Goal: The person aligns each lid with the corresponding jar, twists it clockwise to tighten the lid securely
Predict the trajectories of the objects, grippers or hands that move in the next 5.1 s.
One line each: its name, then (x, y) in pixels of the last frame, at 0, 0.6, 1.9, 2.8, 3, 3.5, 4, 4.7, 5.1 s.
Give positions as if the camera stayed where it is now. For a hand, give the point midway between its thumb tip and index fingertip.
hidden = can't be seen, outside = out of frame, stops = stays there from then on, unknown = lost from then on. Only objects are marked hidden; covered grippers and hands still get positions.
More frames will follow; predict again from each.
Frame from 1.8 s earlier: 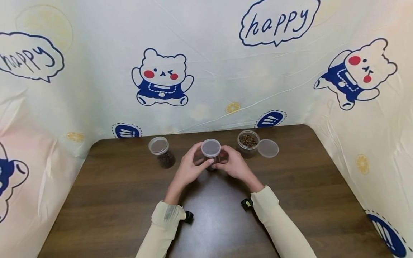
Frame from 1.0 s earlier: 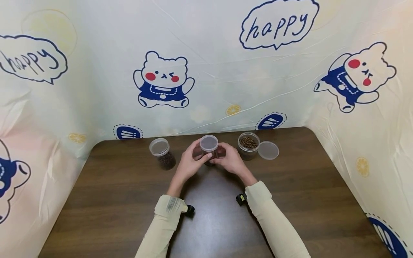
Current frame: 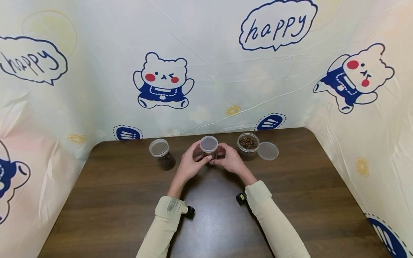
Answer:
left hand: (201, 149) (201, 148) (216, 137) (242, 144) stops
right hand: (207, 154) (207, 154) (234, 148) (259, 146) (261, 146) (262, 148) stops

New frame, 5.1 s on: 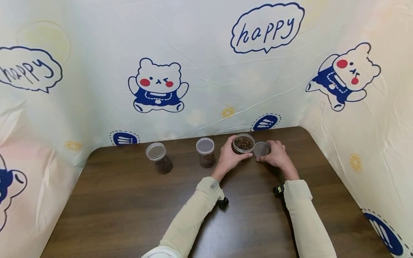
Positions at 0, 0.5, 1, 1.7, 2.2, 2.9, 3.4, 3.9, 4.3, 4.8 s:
wide clear jar of coffee beans: (243, 147) (242, 149) (239, 157) (221, 177) (210, 187) stops
wide translucent round lid: (261, 150) (259, 151) (257, 160) (244, 177) (240, 183) (239, 184) (239, 185) (241, 182) stops
left hand: (239, 144) (238, 147) (236, 156) (219, 177) (206, 186) stops
right hand: (256, 150) (254, 153) (252, 161) (237, 178) (236, 183) (235, 185) (237, 186) (238, 183) (237, 180) (235, 179)

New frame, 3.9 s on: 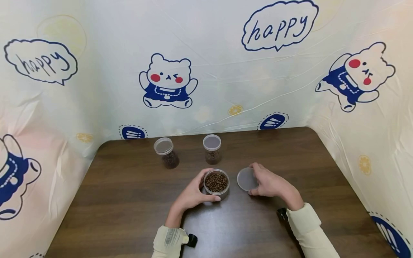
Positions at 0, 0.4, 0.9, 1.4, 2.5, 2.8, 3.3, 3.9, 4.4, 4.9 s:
wide translucent round lid: (248, 179) (248, 178) (248, 177) (239, 178) (218, 179) stops
right hand: (244, 180) (243, 178) (241, 177) (230, 178) (212, 180) stops

